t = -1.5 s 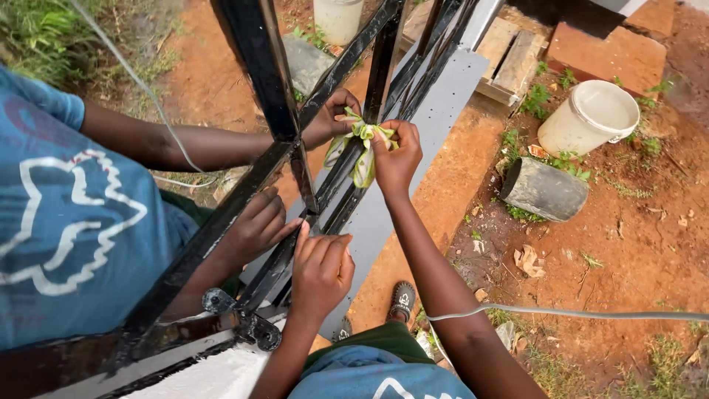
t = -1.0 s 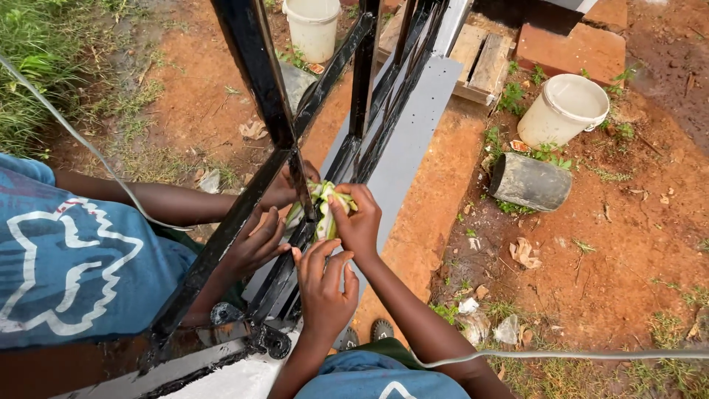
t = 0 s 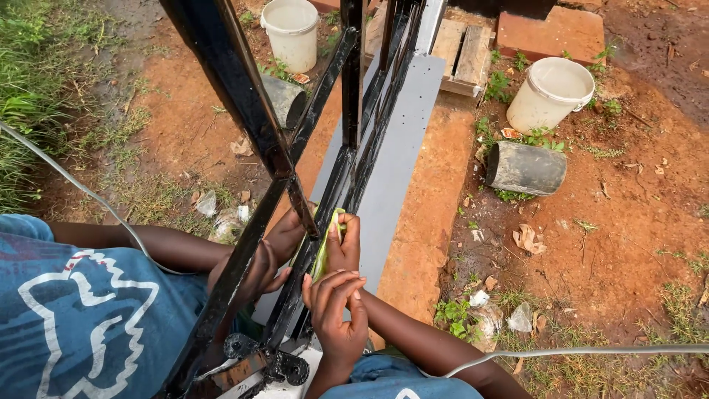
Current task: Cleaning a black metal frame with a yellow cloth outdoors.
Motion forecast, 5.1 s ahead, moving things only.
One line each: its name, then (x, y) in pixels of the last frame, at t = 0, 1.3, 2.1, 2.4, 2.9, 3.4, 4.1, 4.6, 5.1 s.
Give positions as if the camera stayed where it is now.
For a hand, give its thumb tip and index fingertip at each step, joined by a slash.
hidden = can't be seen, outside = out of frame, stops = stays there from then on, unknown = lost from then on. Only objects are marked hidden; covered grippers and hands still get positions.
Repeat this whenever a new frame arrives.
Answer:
yellow patterned cloth: (330, 235) (330, 245) (329, 228) (316, 250) (332, 231) (332, 256) (331, 246) (321, 298) (339, 229)
left hand: (355, 291)/(362, 281) (377, 304)/(387, 294) (417, 352)/(422, 342) (422, 350)/(426, 339) (409, 325)/(411, 305) (269, 263)/(278, 235) (386, 291)/(380, 265) (391, 302)/(396, 278) (391, 302)/(396, 282)
right hand: (334, 221)/(335, 220) (329, 218)/(334, 217) (317, 240)/(317, 234) (304, 278)/(297, 271) (325, 252)/(318, 248) (329, 311)/(305, 295) (315, 304)/(305, 288) (324, 335)/(304, 325) (335, 259)/(320, 248)

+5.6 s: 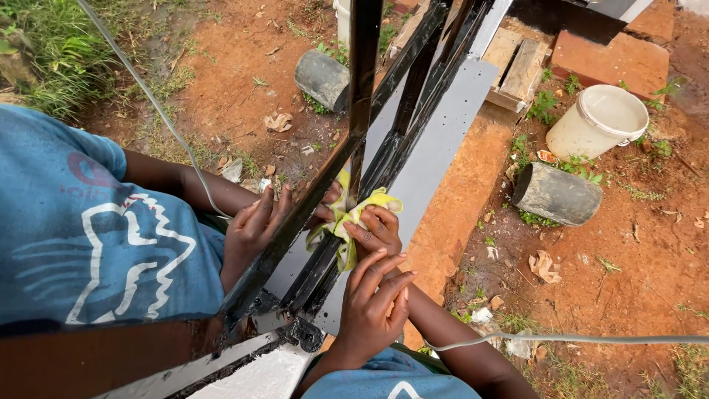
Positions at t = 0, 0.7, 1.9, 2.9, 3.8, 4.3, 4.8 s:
yellow patterned cloth: (363, 218) (363, 177) (375, 150) (386, 176) (375, 178) (436, 78) (411, 142)
left hand: (404, 288)/(412, 272) (388, 297)/(404, 283) (392, 293)/(405, 283) (398, 296)/(408, 295) (396, 293)/(406, 294) (395, 290)/(406, 291) (396, 298)/(410, 294)
right hand: (345, 230)/(344, 223) (351, 170)/(359, 172) (383, 128)/(392, 123) (376, 182)/(372, 186) (371, 190)/(397, 144) (439, 63)/(483, 21) (421, 122)/(445, 93)

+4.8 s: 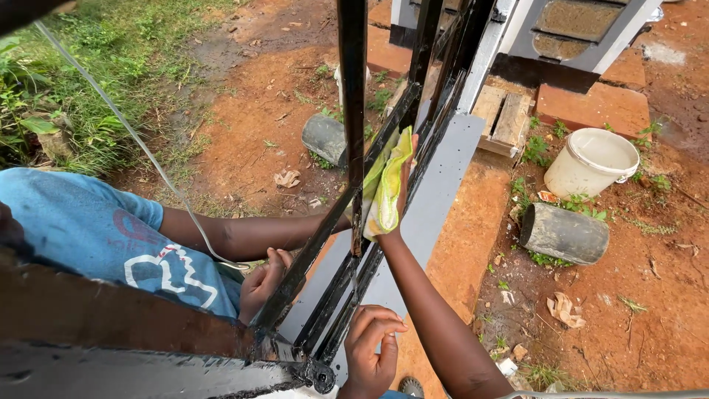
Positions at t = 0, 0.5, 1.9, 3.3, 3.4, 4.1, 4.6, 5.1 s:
yellow patterned cloth: (390, 183) (377, 234) (388, 311) (337, 328) (328, 341) (346, 312) (323, 360) (315, 384)
left hand: (388, 334)/(401, 328) (392, 341)/(407, 334) (431, 383)/(439, 366) (431, 374)/(443, 359) (430, 370)/(441, 357) (431, 369)/(444, 354) (432, 370)/(444, 356) (434, 379)/(444, 361)
right hand: (396, 165)/(415, 139) (383, 226)/(374, 216) (388, 305)/(389, 304) (329, 330)/(333, 322) (320, 346)/(323, 338) (332, 322)/(334, 313) (317, 350)/(316, 342) (308, 373)/(304, 370)

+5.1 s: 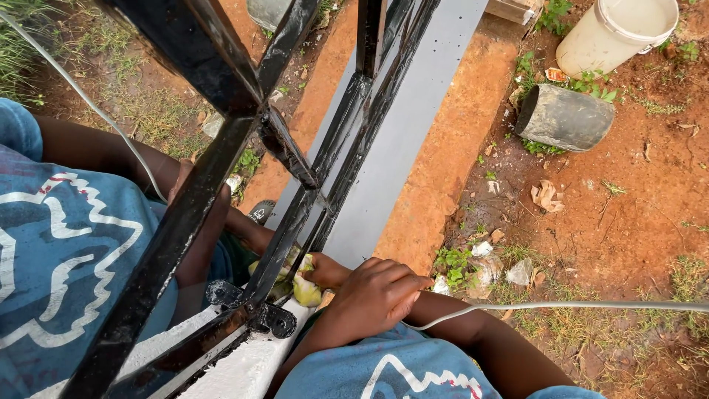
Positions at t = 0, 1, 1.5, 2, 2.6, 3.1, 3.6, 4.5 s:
yellow patterned cloth: (305, 284) (428, 254) (425, 253) (424, 274) (455, 205) (444, 149) (407, 110) (419, 63)
left hand: (412, 301)/(425, 283) (384, 247)/(379, 218) (407, 242)/(412, 243) (412, 245)/(412, 244) (421, 215)/(422, 200) (404, 119)/(414, 108) (412, 102)/(414, 107) (402, 111)/(407, 116)
right hand: (297, 276)/(293, 273) (467, 243)/(451, 229) (459, 240)/(442, 229) (455, 256)/(419, 252) (487, 197)/(462, 188) (461, 138)/(440, 135) (415, 99)/(407, 92) (418, 61)/(427, 50)

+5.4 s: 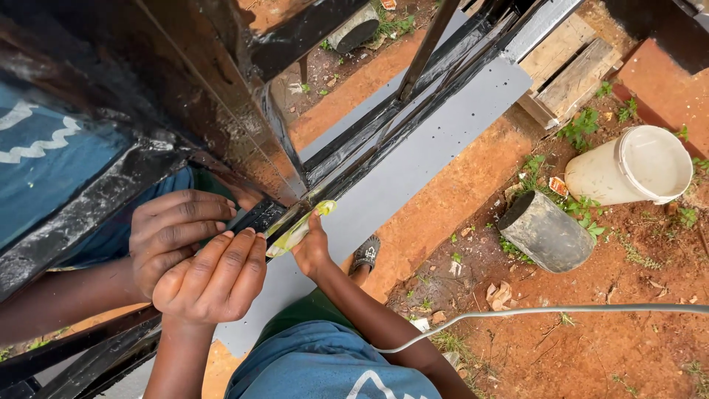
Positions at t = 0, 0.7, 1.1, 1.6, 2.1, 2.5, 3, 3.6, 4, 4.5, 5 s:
yellow patterned cloth: (299, 229) (367, 171) (389, 158) (372, 178) (359, 196) (385, 173) (383, 169) (429, 106) (404, 124) (444, 103) (412, 124)
left hand: (251, 229)/(256, 237) (237, 241)/(242, 250) (219, 281)/(223, 280) (220, 293)/(219, 287) (213, 336)/(196, 327) (208, 337)/(191, 325) (313, 305)/(312, 309) (409, 145)/(415, 124) (423, 155)/(446, 134) (427, 162)/(443, 137) (409, 178)/(416, 149)
right hand: (318, 210)/(299, 205) (380, 170)/(377, 157) (397, 157)/(399, 149) (384, 174)/(381, 164) (365, 196)/(369, 182) (382, 173)/(390, 162) (386, 169)/(390, 158) (411, 122)/(419, 109) (378, 146)/(389, 132) (407, 123)/(417, 111) (415, 172)/(409, 145)

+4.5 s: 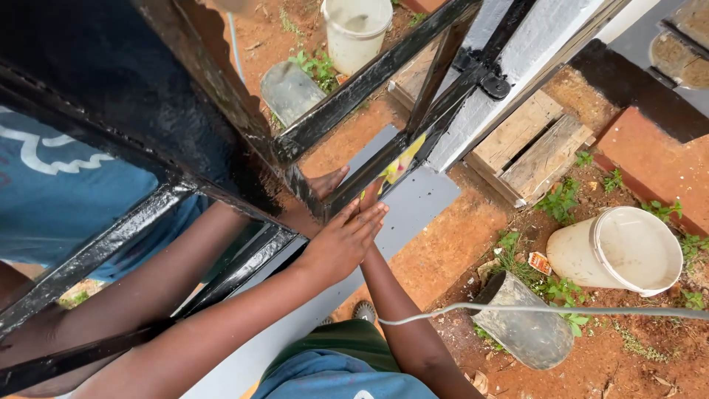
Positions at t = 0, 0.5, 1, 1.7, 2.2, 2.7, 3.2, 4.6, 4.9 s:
yellow patterned cloth: (401, 162) (364, 187) hidden hidden (421, 143) (394, 162) (413, 150) (321, 265) (312, 278)
left hand: (363, 245)/(382, 216) (347, 258)/(359, 222) (357, 271)/(373, 229) (363, 218)/(392, 178) (360, 224)/(377, 184) (359, 223)/(376, 188) (365, 218)/(385, 180) (368, 212)/(386, 182) (386, 214)/(403, 184)
right hand: (360, 184)/(373, 169) (365, 241)/(363, 207) (320, 242)/(311, 230) (356, 201)/(360, 178) (415, 148)/(412, 141) (382, 185)/(378, 169) (406, 156)/(389, 153) (303, 270)/(302, 252) (294, 284)/(291, 265)

